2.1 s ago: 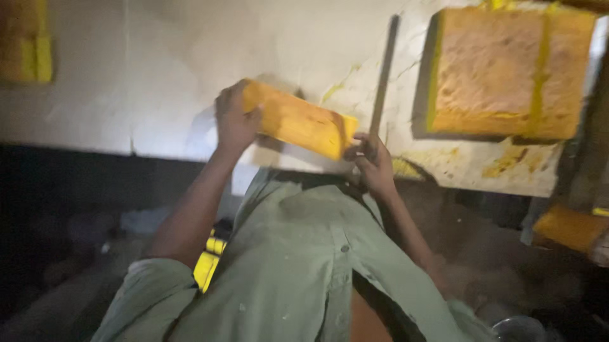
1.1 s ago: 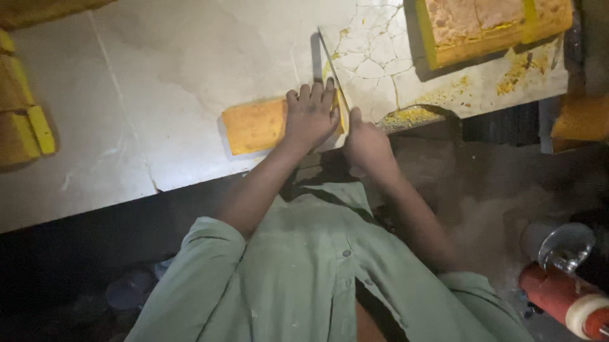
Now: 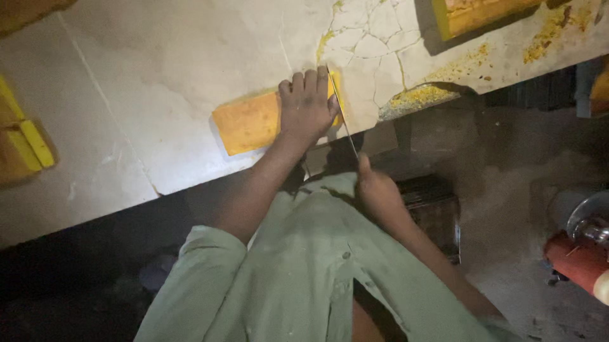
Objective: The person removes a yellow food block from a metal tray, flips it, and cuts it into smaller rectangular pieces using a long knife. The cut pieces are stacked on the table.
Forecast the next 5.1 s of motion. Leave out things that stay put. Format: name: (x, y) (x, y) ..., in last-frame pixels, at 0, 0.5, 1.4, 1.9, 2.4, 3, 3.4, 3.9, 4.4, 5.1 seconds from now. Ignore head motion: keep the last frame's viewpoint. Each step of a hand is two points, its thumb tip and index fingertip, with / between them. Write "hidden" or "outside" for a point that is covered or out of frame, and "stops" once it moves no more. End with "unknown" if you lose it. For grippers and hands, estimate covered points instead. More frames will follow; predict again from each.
long knife: (345, 122) (381, 98) (291, 55) (254, 7) (270, 46) (301, 113) (321, 90) (315, 6) (381, 41) (331, 96)
yellow cake block: (279, 114) (277, 114) (250, 66) (251, 60) (244, 55) (246, 62) (219, 26) outside (236, 60) (270, 117)
yellow cake end slice: (338, 93) (338, 73) outside outside outside outside outside outside outside hidden
thin yellow cake trimming: hidden hidden hidden hidden (273, 40) (273, 40) (284, 46) (323, 6) hidden hidden
left hand: (334, 100)/(321, 67) (347, 109)/(345, 96) (255, 26)/outside (256, 31)/outside (278, 91)/(263, 56) (281, 97)/(266, 64) (252, 99)/(259, 80) outside (288, 69)/(261, 7) (323, 105)/(308, 70)
right hand: (360, 182)/(366, 159) (379, 164)/(395, 144) (309, 118)/(321, 97) (275, 68)/(284, 50) (296, 108)/(301, 92) (329, 175)/(329, 152) (340, 139)/(348, 127) (364, 35)/(368, 31) (370, 60)/(389, 39) (351, 162)/(356, 135)

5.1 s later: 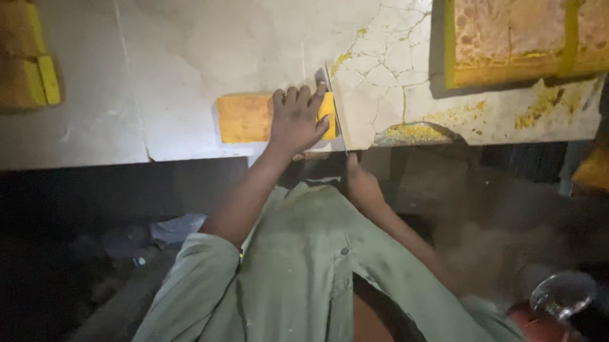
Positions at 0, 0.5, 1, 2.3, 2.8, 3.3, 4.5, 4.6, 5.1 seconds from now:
long knife: (338, 114) (334, 88) (334, 92) (335, 116) (331, 88) (337, 154) (332, 147) (335, 150) (317, 77)
left hand: (327, 119)/(322, 84) (326, 114)/(323, 87) (328, 118)/(323, 89) (324, 115)/(320, 90) (324, 114)/(318, 82) (321, 119)/(316, 91) (317, 116)/(310, 86) (318, 117)/(311, 88) (310, 112)/(303, 82)
right hand: (340, 180)/(351, 156) (339, 157)/(347, 145) (337, 167)/(348, 150) (345, 189)/(352, 167) (336, 158)/(346, 132) (338, 226)/(353, 193) (327, 217)/(344, 183) (330, 218)/(345, 190) (321, 158)/(333, 127)

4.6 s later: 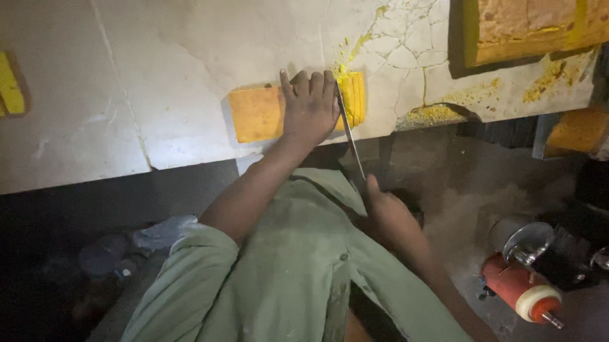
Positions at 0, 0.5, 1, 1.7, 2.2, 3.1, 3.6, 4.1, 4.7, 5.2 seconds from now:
long knife: (351, 136) (330, 59) (333, 73) (328, 83) (342, 133) (322, 94) (335, 133) (303, 58) (303, 52) (310, 92)
left hand: (335, 103)/(326, 71) (328, 98)/(321, 66) (328, 98)/(319, 65) (325, 99)/(314, 64) (322, 101)/(312, 67) (316, 98)/(304, 65) (314, 103)/(302, 68) (306, 99)/(295, 65) (304, 98)/(291, 64) (303, 101)/(290, 66)
right hand: (353, 206)/(365, 177) (339, 146)/(349, 112) (338, 149)/(348, 120) (340, 156)/(345, 129) (351, 206)/(358, 171) (336, 164)/(340, 139) (335, 211)/(354, 179) (313, 146)/(324, 117) (314, 139)/(324, 106) (322, 167)/(331, 132)

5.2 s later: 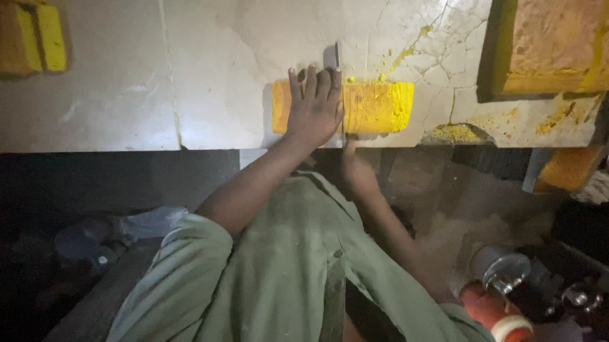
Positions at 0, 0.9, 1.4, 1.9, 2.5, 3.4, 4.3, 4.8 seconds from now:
long knife: (342, 97) (334, 57) (334, 89) (339, 137) (326, 114) (330, 132) (318, 82) (319, 131)
left hand: (339, 104)/(334, 69) (332, 103)/(325, 67) (329, 104)/(323, 69) (327, 106)/(320, 70) (319, 98)/(310, 67) (318, 106)/(311, 71) (310, 103)/(303, 66) (306, 102)/(300, 67)
right hand: (341, 172)/(355, 138) (329, 145)/(343, 115) (330, 165)/(346, 135) (332, 197)/(345, 173) (327, 185)/(342, 145) (326, 201)/(337, 171) (318, 156)/(328, 132) (311, 203)/(328, 172)

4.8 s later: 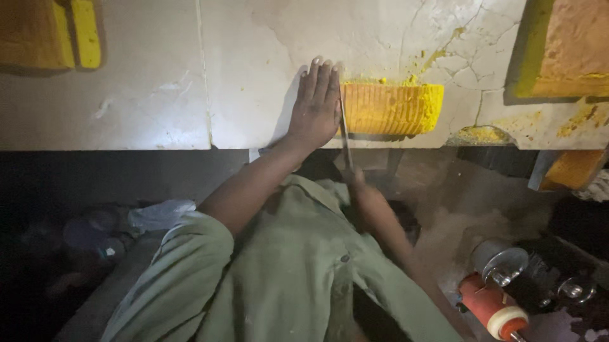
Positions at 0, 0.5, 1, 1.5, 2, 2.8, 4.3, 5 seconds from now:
long knife: (345, 131) (341, 112) (333, 54) (331, 95) (338, 136) (328, 121) (339, 73) (449, 80)
yellow cake end slice: hidden hidden hidden hidden hidden hidden (300, 92) outside
left hand: (336, 102)/(333, 68) (334, 103)/(328, 66) (329, 101)/(326, 63) (326, 102)/(323, 65) (323, 102)/(321, 64) (317, 101)/(314, 65) (299, 97)/(288, 79) (303, 30)/(294, 16)
right hand: (337, 203)/(354, 172) (338, 182)/(350, 152) (330, 140)/(341, 110) (329, 170)/(342, 146) (323, 207)/(340, 176) (328, 182)/(331, 178) (323, 159)/(339, 135) (422, 145)/(427, 135)

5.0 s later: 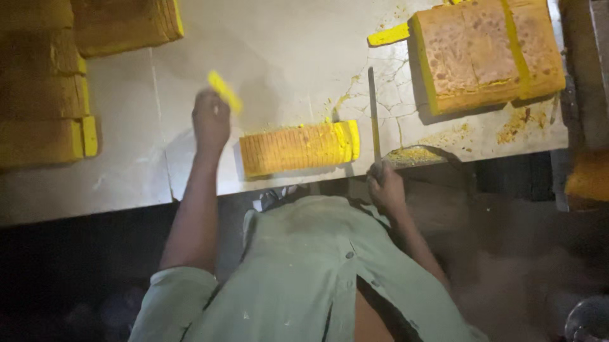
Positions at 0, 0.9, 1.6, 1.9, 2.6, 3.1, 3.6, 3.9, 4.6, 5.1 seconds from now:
long knife: (374, 119) (349, 78) (204, 25) (249, 61) (405, 183) (438, 162) (471, 100) (433, 82) (383, 124) (342, 158)
yellow cake block: (299, 148) (292, 142) (148, 70) (146, 63) stops
yellow cake end slice: (225, 92) (304, 10) (304, 10) (304, 10) (304, 10) (304, 10) (304, 10) (304, 10) hidden hidden
yellow cake block: (445, 55) (445, 55) (445, 55) (445, 55) (445, 55) (445, 55) (460, 65) (391, 101) (322, 131) (283, 152)
left hand: (232, 107)/(226, 100) (259, 171)/(244, 140) (138, 107)/(113, 80) (195, 138)/(176, 109) (358, 182)/(359, 152) (407, 78)/(418, 56) (462, 28)/(462, 1) (357, 77)/(348, 54) (360, 147)/(351, 102) (325, 171)/(323, 126)
right hand: (369, 177)/(374, 168) (343, 141)/(350, 136) (218, 86)/(212, 73) (257, 123)/(254, 110) (411, 237)/(416, 224) (430, 204)/(438, 199) (447, 142)/(451, 142) (417, 138)/(423, 135) (383, 174)/(389, 161) (336, 217)/(350, 196)

